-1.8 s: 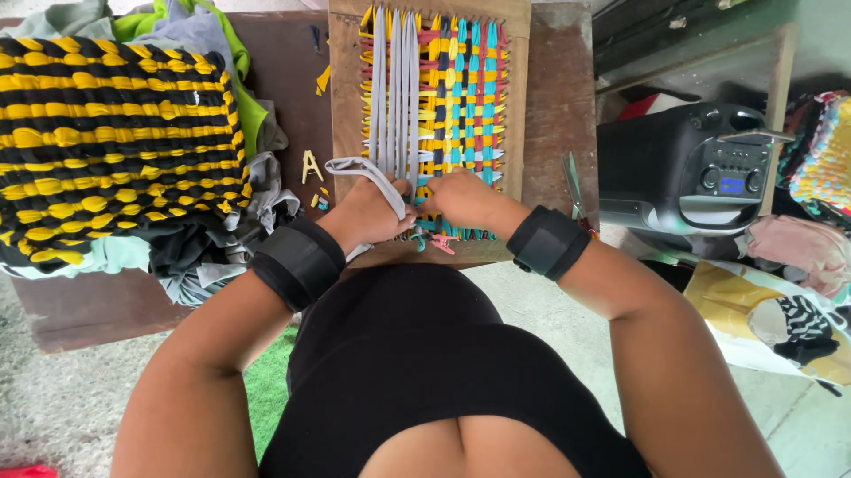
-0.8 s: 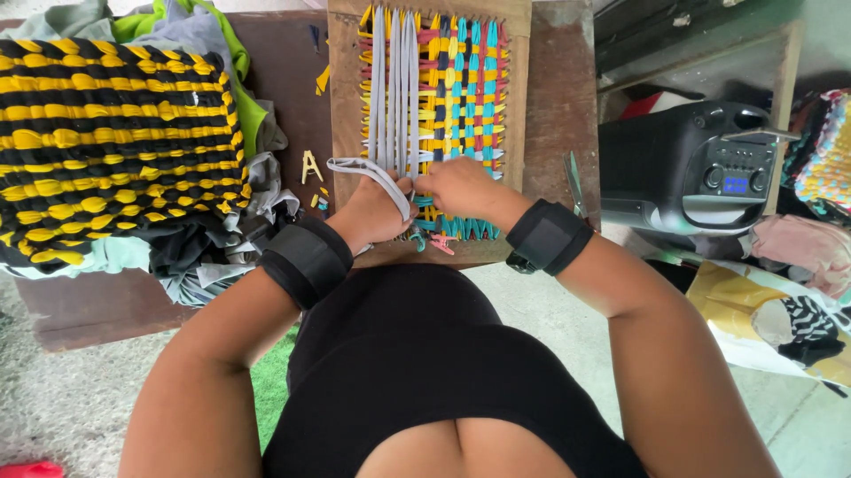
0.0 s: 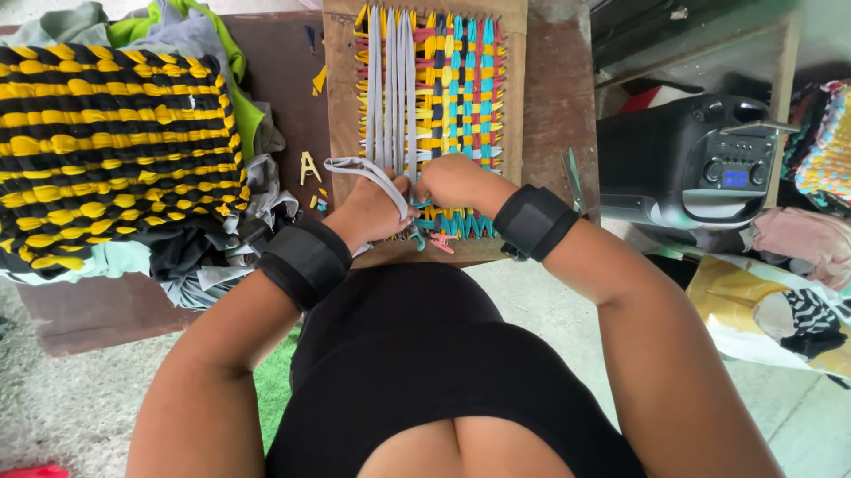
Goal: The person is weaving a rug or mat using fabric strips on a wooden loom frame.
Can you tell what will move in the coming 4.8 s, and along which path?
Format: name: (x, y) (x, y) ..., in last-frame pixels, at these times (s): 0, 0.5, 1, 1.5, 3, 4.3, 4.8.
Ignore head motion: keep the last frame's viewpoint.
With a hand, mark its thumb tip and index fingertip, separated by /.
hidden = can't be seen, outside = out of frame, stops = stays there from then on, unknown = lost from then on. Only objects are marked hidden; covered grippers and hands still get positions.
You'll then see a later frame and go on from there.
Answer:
gray fabric strip: (371, 173) (374, 175) (402, 183) (435, 157) (412, 195) (416, 250) (417, 220)
left hand: (413, 218)/(406, 214) (411, 221)/(406, 216) (437, 223)/(420, 212) (422, 226)/(411, 215) (405, 227)/(403, 229) (410, 234)/(414, 237) (419, 225)/(397, 232)
right hand: (438, 197)/(422, 203) (410, 185)/(412, 184) (381, 172)/(385, 165) (434, 110)/(424, 109) (437, 174)/(420, 170) (423, 217)/(427, 216) (423, 214)/(422, 214)

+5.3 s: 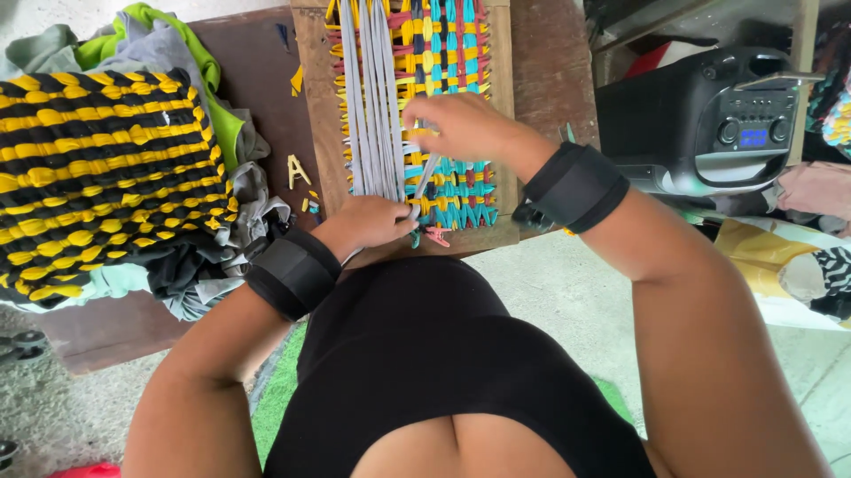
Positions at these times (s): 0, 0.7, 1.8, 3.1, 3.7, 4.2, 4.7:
gray fabric strip: (427, 173) (433, 95) (406, 191) (423, 209) (418, 211) (426, 151) (420, 123)
left hand: (414, 226)/(401, 223) (400, 226)/(401, 205) (407, 195)/(397, 193) (423, 225)/(409, 222) (408, 227)/(416, 195) (401, 235)/(407, 193) (403, 235)/(410, 212)
right hand: (411, 142)/(410, 127) outside/(443, 2) (426, 187)/(408, 175) (422, 183)/(426, 178) (418, 180)/(418, 172) (416, 147)/(390, 113) (425, 76)/(430, 68)

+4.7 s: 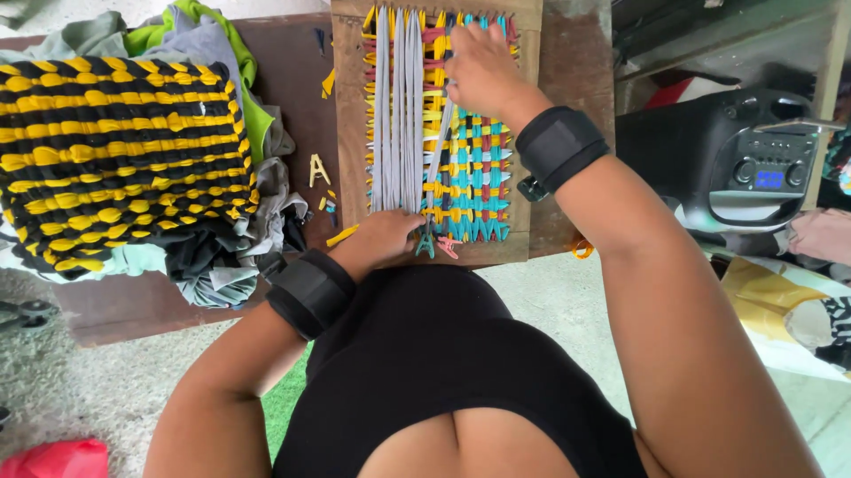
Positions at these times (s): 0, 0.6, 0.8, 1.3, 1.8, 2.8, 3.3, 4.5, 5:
gray fabric strip: (441, 137) (438, 148) (431, 164) (427, 176) (437, 190) (426, 194) (420, 194) (437, 121) (449, 130)
left hand: (416, 243)/(424, 221) (427, 170)/(410, 172) (433, 192)/(431, 160) (421, 195)/(413, 194) (426, 205)/(423, 204) (414, 209)/(414, 203) (417, 214)/(412, 204) (409, 217)/(428, 186) (412, 222)/(430, 195)
right hand: (450, 92)/(456, 85) (443, 171)/(448, 153) (440, 165)/(438, 163) (433, 142)/(425, 138) (438, 168)/(434, 165) (427, 179)/(416, 169) (423, 181)/(423, 176) (434, 68)/(436, 73) (441, 127)/(432, 104)

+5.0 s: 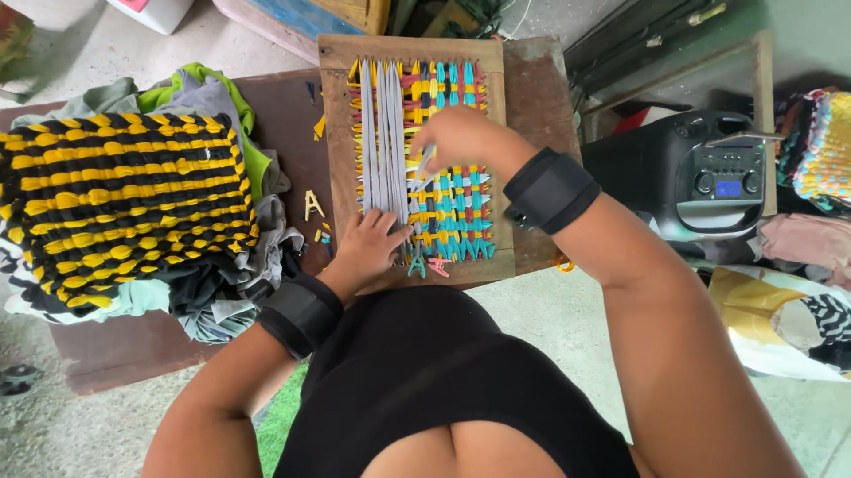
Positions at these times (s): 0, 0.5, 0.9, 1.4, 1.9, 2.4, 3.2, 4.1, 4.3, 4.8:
gray fabric strip: (423, 169) (420, 142) (443, 159) (436, 112) (414, 171) (415, 180) (407, 184) (409, 199) stops
left hand: (395, 254)/(410, 228) (394, 257)/(411, 230) (392, 259)/(410, 231) (392, 256)/(411, 231) (398, 220)/(397, 210) (407, 193)/(400, 191) (424, 210)/(397, 176) (399, 213)/(400, 209) (405, 217)/(401, 211) (411, 218)/(402, 199)
right hand: (416, 166)/(407, 146) (427, 110)/(424, 108) (481, 135)/(484, 117) (464, 24)/(458, 20) (421, 151)/(410, 146) (431, 183)/(421, 178) (420, 181)/(407, 175) (412, 175)/(411, 174) (411, 181)/(412, 177) (415, 178)/(418, 171)

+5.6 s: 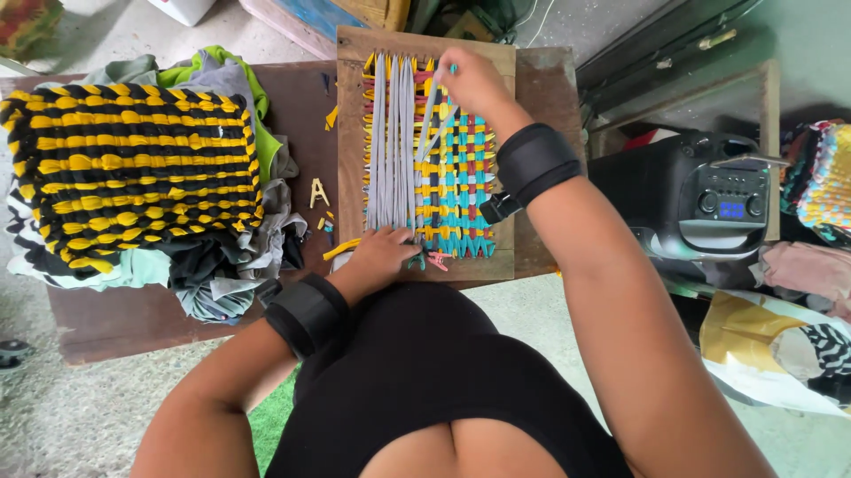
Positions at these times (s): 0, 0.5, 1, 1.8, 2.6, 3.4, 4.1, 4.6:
gray fabric strip: (429, 119) (444, 92) (418, 184) (418, 179) (419, 176) (427, 139) (430, 101) (418, 150)
left hand: (404, 258)/(419, 252) (400, 274)/(411, 266) (417, 197)/(413, 170) (411, 191)/(410, 191) (412, 202)/(408, 183) (408, 205)/(419, 174) (405, 208)/(417, 179) (426, 166)/(407, 150)
right hand: (436, 72)/(442, 74) (471, 1)/(475, 1) (425, 188)/(421, 178) (423, 167)/(419, 161) (424, 160)/(424, 161) (444, 120)/(447, 113) (429, 26)/(435, 24) (428, 149)/(419, 150)

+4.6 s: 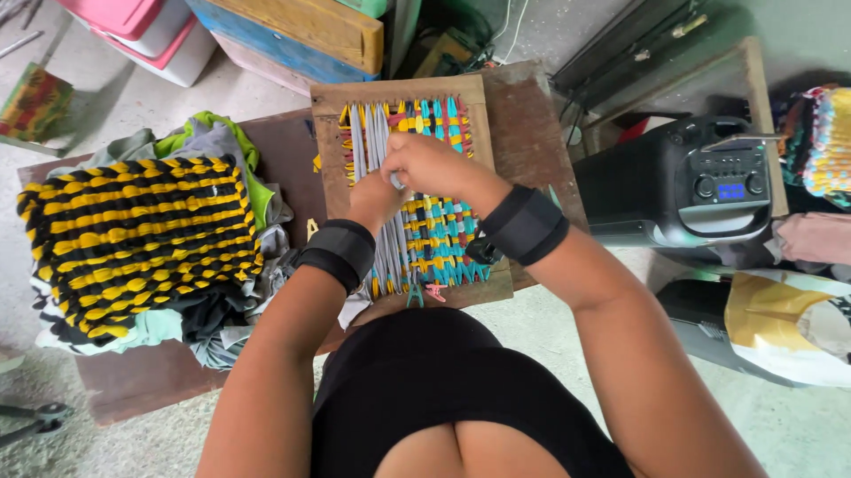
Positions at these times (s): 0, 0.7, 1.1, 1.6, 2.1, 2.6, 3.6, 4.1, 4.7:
gray fabric strip: (396, 181) (410, 184) (411, 188) (406, 139) (400, 145) (400, 156) (392, 117) (390, 119) (392, 133)
left hand: (409, 193)/(389, 181) (402, 198)/(402, 189) (401, 203)/(401, 195) (397, 205)/(388, 162) (394, 172)/(392, 157) (393, 178)/(393, 170) (384, 175)/(382, 155) (383, 150)/(384, 126) (388, 156)/(383, 133)
right hand: (402, 180)/(393, 182) (406, 171)/(401, 158) (409, 165)/(409, 163) (408, 120)/(406, 121) (397, 139)/(392, 134) (397, 144)/(394, 141) (397, 105)/(397, 111) (394, 119)/(392, 118) (386, 125)/(378, 102)

